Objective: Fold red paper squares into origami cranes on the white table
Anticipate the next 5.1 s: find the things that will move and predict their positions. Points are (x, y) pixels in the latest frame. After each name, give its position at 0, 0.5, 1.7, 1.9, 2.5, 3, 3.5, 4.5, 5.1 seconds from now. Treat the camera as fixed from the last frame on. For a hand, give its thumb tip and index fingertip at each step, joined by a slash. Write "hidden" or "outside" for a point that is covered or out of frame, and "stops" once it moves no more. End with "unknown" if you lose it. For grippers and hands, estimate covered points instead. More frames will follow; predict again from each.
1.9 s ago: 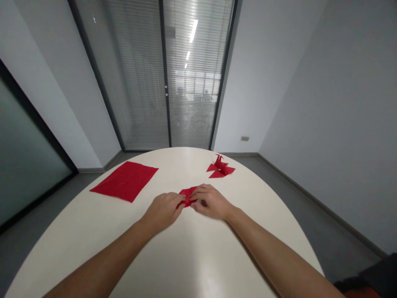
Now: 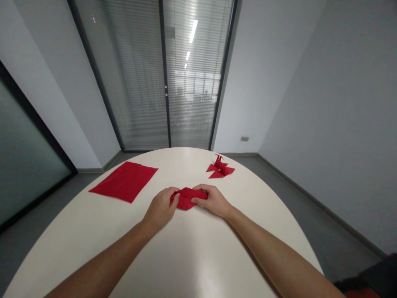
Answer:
left hand: (177, 194)/(181, 193) (177, 196)/(181, 196) (183, 202)/(185, 201) (182, 201)/(184, 201) (179, 202)/(186, 202) (178, 204)/(186, 206) (183, 204)/(191, 201) (184, 205)/(184, 198) (182, 201)/(182, 199)
right hand: (192, 200)/(191, 194) (194, 195)/(191, 192) (193, 203)/(190, 200) (194, 201)/(192, 202) (197, 195)/(192, 196) (194, 201)/(189, 199) (192, 210)/(187, 200) (192, 209)/(189, 206) (194, 203)/(194, 204)

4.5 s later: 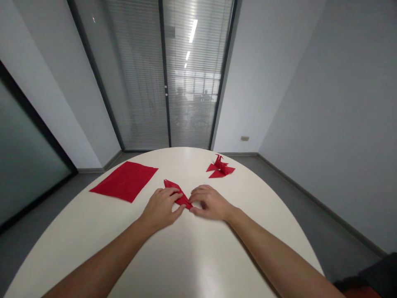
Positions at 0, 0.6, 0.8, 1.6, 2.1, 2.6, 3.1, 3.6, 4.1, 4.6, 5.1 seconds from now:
left hand: (183, 205)/(184, 198) (182, 201)/(182, 199) (182, 202)/(183, 199) (178, 198)/(181, 195) (176, 200)/(180, 201) (178, 199)/(185, 196) (181, 206)/(188, 191) (182, 203)/(187, 198) stops
right hand: (191, 209)/(188, 206) (193, 203)/(194, 204) (195, 200)/(194, 201) (197, 197)/(192, 198) (189, 209)/(181, 197) (188, 216)/(187, 189) (187, 219)/(185, 189) (192, 205)/(187, 194) (193, 201)/(187, 200) stops

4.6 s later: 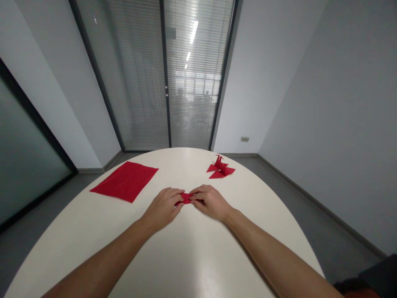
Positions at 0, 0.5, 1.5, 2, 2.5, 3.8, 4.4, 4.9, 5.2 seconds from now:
left hand: (181, 203)/(186, 200) (182, 203)/(185, 201) (183, 201)/(184, 199) (182, 199)/(183, 201) (178, 198)/(180, 200) (175, 198)/(176, 201) (176, 199)/(177, 200) (180, 198)/(184, 198) (181, 197)/(185, 197)
right hand: (192, 201)/(187, 201) (193, 200)/(189, 201) (195, 199)/(189, 198) (191, 200)/(187, 201) (195, 198)/(190, 198) (197, 197)/(193, 194) (197, 195)/(195, 197) (192, 204)/(188, 198) (193, 203)/(189, 203)

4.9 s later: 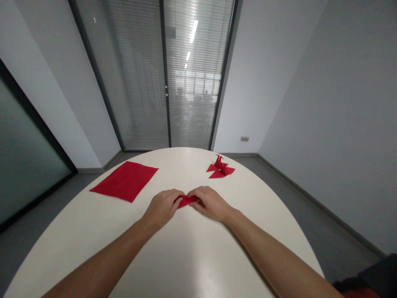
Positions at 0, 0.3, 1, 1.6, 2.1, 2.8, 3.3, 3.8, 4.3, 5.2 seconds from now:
left hand: (180, 199)/(184, 198) (180, 198)/(185, 198) (181, 200)/(184, 201) (184, 201)/(186, 201) (182, 205)/(187, 203) (186, 208)/(189, 193) (181, 207)/(185, 196) (183, 207)/(188, 194) (180, 206)/(186, 195) (180, 202)/(185, 200)
right hand: (191, 204)/(188, 198) (192, 203)/(189, 203) (193, 201)/(190, 199) (192, 201)/(190, 200) (195, 201)/(186, 202) (188, 208)/(187, 190) (198, 194)/(194, 193) (190, 205)/(186, 189) (192, 202)/(195, 186) (193, 203)/(190, 204)

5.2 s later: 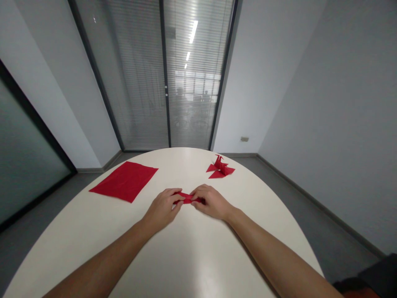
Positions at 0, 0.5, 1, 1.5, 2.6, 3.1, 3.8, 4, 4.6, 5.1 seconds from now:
partly folded red origami paper: (186, 199) (185, 206) (186, 204) stops
left hand: (181, 201)/(186, 199) (176, 207)/(190, 202) (176, 207)/(188, 200) (176, 208)/(187, 201) (181, 200)/(185, 200) (182, 203)/(186, 204) (183, 196)/(184, 196) (182, 197)/(185, 193) (182, 197)/(184, 188) (182, 196)/(186, 195)
right hand: (194, 203)/(191, 204) (198, 198)/(189, 196) (198, 205)/(186, 199) (197, 203)/(187, 199) (194, 200)/(192, 202) (193, 201)/(188, 202) (191, 197)/(192, 201) (191, 196)/(194, 202) (190, 195)/(194, 197) (192, 195)/(187, 193)

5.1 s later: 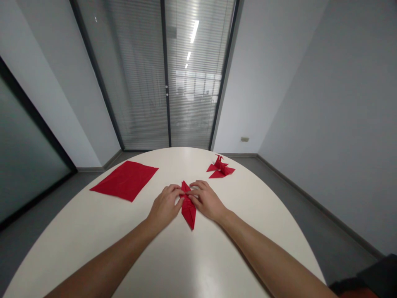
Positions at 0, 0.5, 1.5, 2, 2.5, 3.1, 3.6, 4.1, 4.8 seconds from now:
partly folded red origami paper: (188, 205) (188, 205) (190, 202) (188, 194) (189, 184) (187, 196) (188, 206) stops

